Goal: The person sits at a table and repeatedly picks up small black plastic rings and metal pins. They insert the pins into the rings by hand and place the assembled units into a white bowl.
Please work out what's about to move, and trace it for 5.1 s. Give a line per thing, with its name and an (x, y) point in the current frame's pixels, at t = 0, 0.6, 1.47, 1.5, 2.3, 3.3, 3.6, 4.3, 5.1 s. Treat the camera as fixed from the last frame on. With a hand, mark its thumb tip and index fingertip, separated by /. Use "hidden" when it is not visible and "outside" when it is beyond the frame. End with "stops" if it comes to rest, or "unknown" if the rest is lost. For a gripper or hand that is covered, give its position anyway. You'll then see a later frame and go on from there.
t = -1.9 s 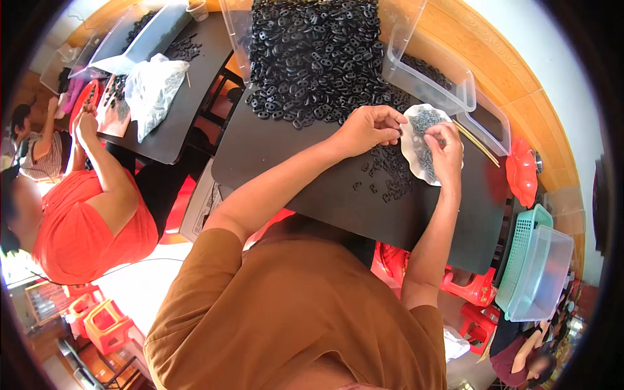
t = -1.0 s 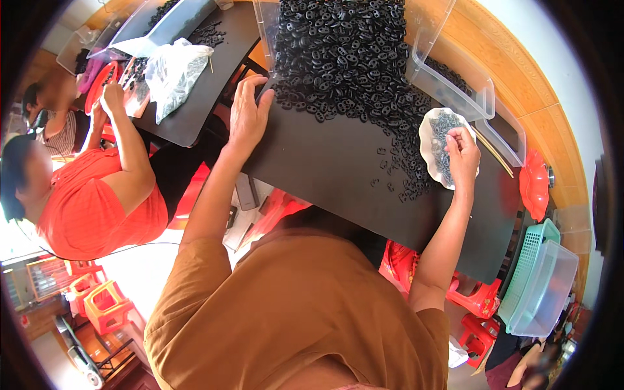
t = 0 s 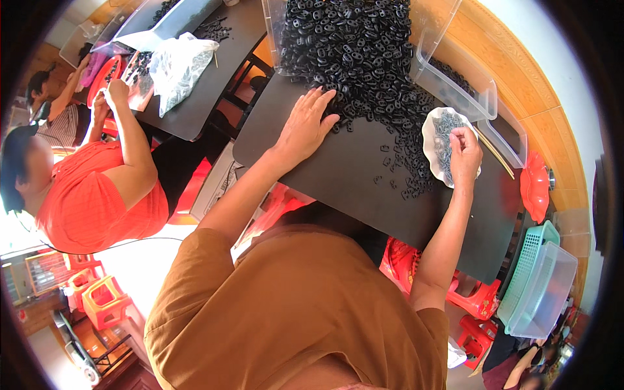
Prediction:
small black plastic insert: hidden hidden hidden hidden hidden hidden (383, 146) (400, 131) (400, 125)
left hand: (334, 116)/(330, 91) (425, 138)/(430, 123) (432, 126)/(431, 126) (432, 127)/(431, 126) (435, 116)/(432, 122) (385, 116)/(384, 113) (385, 151)/(383, 142) (395, 134)/(395, 130) (397, 124)/(395, 117)
right hand: (453, 136)/(454, 133) (442, 134)/(443, 131) (437, 128)/(439, 127) (437, 128)/(439, 128) (442, 122)/(440, 127) (441, 119)/(440, 120) (430, 111)/(432, 107) (403, 130)/(405, 129) (403, 127)/(401, 124)

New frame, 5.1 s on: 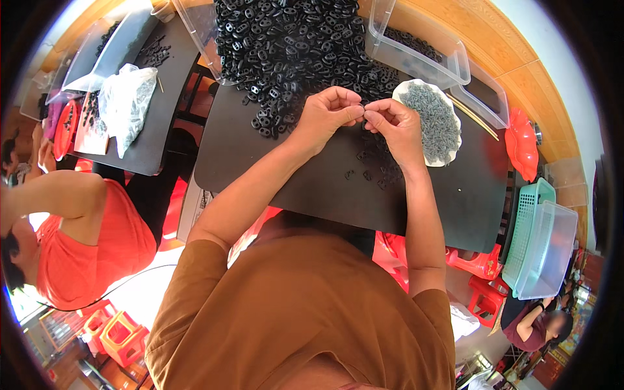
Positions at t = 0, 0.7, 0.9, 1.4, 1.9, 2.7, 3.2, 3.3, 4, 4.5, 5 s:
left hand: (361, 110)/(357, 103) (359, 117)/(358, 109) (360, 118)/(358, 110) (360, 121)/(357, 114) (359, 114)/(357, 108) (362, 117)/(359, 113) (356, 111)/(354, 102) (353, 113)/(353, 104) (349, 113)/(350, 113) (348, 109)/(349, 109) (351, 114)/(353, 114)
right hand: (367, 113)/(365, 110) (373, 115)/(376, 114) (374, 115)/(377, 112) (371, 117)/(374, 116) (372, 112)/(372, 107) (369, 112)/(368, 113) (361, 110)/(362, 105) (358, 113)/(360, 108) (353, 121)/(355, 118) (357, 116)/(355, 112) (358, 116)/(357, 114)

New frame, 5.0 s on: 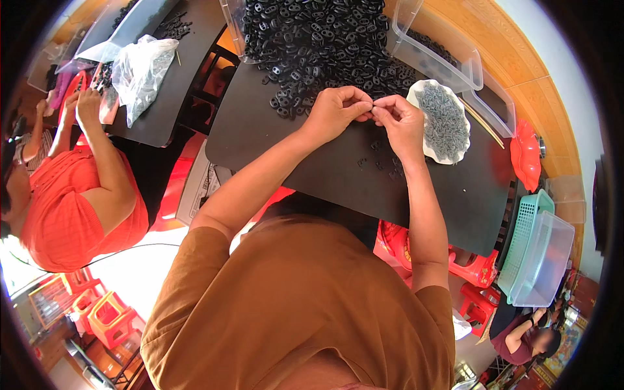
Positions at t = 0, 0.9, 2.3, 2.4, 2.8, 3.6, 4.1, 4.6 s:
small black plastic insert: (373, 105) (375, 101) (370, 103) (367, 104) (360, 107) stops
black oval plastic ring: hidden hidden hidden (301, 81) (348, 100) (355, 96) (358, 99) (359, 101)
left hand: (368, 104)/(369, 105) (369, 98)/(369, 99) (298, 91)/(297, 81) (297, 86)/(297, 78) (344, 102)/(348, 94) (350, 99)/(351, 89) (350, 100)/(354, 92) (353, 103)/(355, 95)

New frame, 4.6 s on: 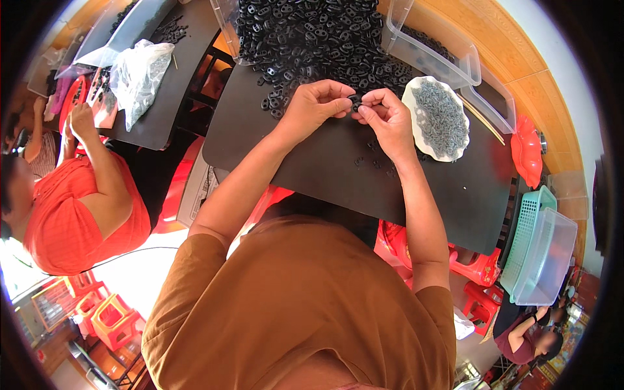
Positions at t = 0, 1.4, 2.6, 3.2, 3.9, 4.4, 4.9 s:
black oval plastic ring: (355, 99) (352, 111) (353, 114) (354, 114) hidden hidden hidden
left hand: (349, 102)/(351, 94) (345, 111)/(350, 106) (346, 112)/(348, 108) (348, 114)/(351, 109) (351, 113)/(357, 108) (391, 102)/(394, 99) (391, 97)/(393, 97)
right hand: (362, 108)/(363, 101) (355, 116)/(359, 107) (359, 115)/(361, 115) (361, 114)/(363, 115) (408, 79)/(409, 72) (403, 105)/(407, 98) (406, 105)/(412, 100)

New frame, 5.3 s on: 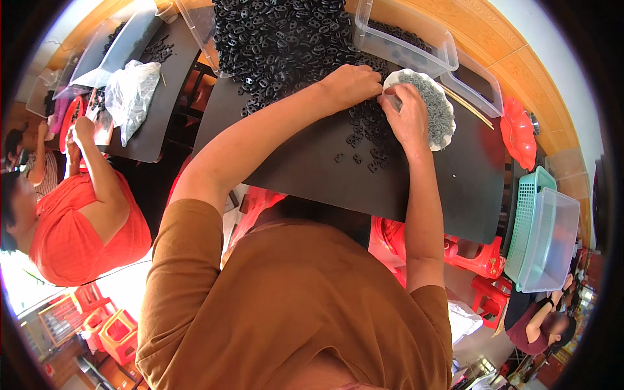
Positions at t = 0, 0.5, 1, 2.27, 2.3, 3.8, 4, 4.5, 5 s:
small black plastic insert: hidden hidden hidden (346, 100) (346, 99) (349, 105) stops
left hand: (368, 94)/(371, 92) (356, 97)/(356, 100) (349, 146)/(346, 128) (342, 102)/(340, 93) (341, 102)/(339, 92) (343, 109)/(342, 99) (343, 110)/(342, 100) (344, 116)/(343, 108) (343, 110)/(340, 103)
right hand: (382, 98)/(390, 94) (359, 101)/(360, 95) (357, 102)/(359, 101) (352, 100)/(351, 98) (352, 100)/(352, 98) (356, 106)/(357, 103) (355, 108)/(356, 104) (354, 112)/(353, 110) (353, 109)/(355, 105)

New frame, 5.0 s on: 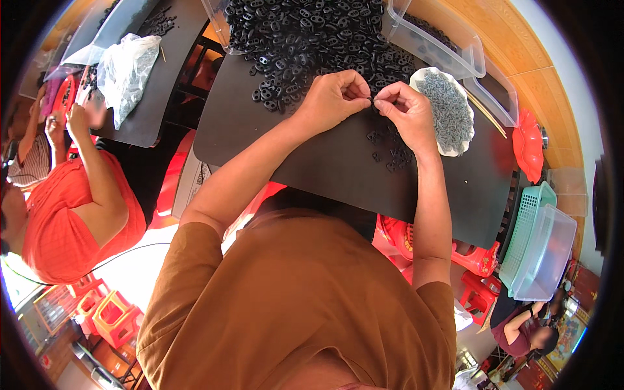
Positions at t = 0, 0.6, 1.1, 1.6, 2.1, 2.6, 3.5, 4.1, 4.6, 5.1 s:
small black plastic insert: (372, 101) (370, 103) (372, 92) (365, 106) (362, 108) (360, 103) (361, 104) (360, 102) stops
black oval plastic ring: hidden hidden hidden hidden hidden (354, 78) (355, 98) stops
left hand: (366, 102)/(363, 95) (365, 105)/(362, 100) (366, 93)/(362, 87) (326, 81)/(328, 74) (365, 76)/(367, 63) (349, 78)/(354, 70) (351, 100)/(356, 95) (351, 97)/(353, 89) (351, 91)/(352, 84) (351, 100)/(353, 92)
right hand: (377, 103)/(380, 99) (376, 106)/(375, 103) (373, 99)/(375, 87) (369, 110)/(369, 104) (368, 112)/(368, 107) (365, 107)/(365, 101) (364, 107)/(364, 100) (364, 106)/(364, 98) (360, 104)/(365, 90) (360, 103)/(365, 91)

